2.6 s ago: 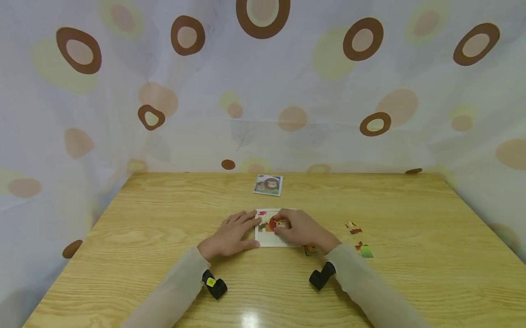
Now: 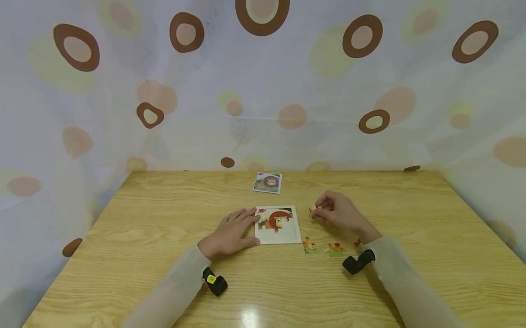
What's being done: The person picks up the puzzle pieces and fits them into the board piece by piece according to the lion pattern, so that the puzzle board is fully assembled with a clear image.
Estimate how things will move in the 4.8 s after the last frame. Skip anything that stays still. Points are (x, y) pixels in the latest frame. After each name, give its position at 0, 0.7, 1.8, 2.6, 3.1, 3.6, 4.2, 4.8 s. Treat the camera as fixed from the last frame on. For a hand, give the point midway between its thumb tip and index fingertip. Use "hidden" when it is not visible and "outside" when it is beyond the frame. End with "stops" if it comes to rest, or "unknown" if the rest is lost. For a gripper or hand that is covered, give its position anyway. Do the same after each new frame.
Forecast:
lion face puzzle piece: (315, 210) (292, 219) (284, 221) stops
lion cub corner puzzle piece: (310, 245) (310, 245) (310, 245) (310, 245) (309, 244) (311, 242) (284, 226) (268, 229)
right hand: (319, 208) (299, 214) (287, 216) (303, 221) (315, 242) (317, 242) (292, 229) (276, 229)

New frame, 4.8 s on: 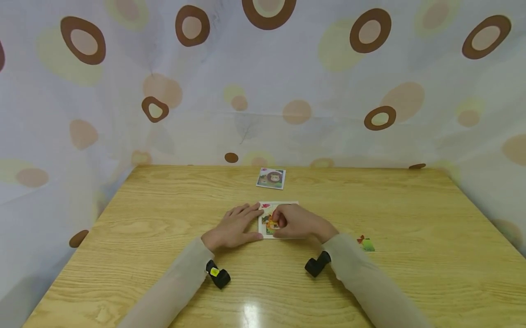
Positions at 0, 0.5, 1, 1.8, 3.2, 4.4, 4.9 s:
orange and green edge puzzle piece: (337, 244) (337, 244) (337, 244) (337, 244) (333, 237) (285, 224) (281, 226)
right hand: (280, 225) (274, 223) (273, 227) (295, 222) (331, 236) (289, 223) (283, 224)

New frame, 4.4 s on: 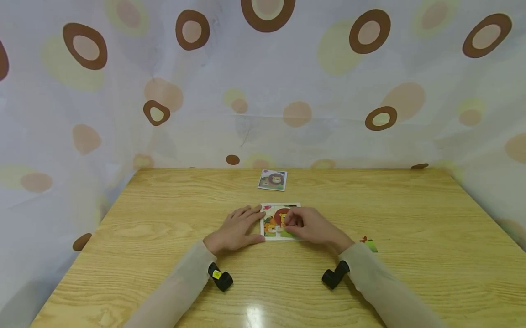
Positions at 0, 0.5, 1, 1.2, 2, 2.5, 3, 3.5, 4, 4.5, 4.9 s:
green and red corner puzzle piece: (370, 244) (370, 244) (370, 244) (370, 244) (370, 244) (370, 244) (367, 243) (331, 236) (299, 231) (300, 228) (301, 226)
right hand: (290, 224) (284, 225) (284, 225) (284, 226) (321, 226) (362, 238) (363, 245) (329, 238) (299, 233) (304, 227) (302, 226)

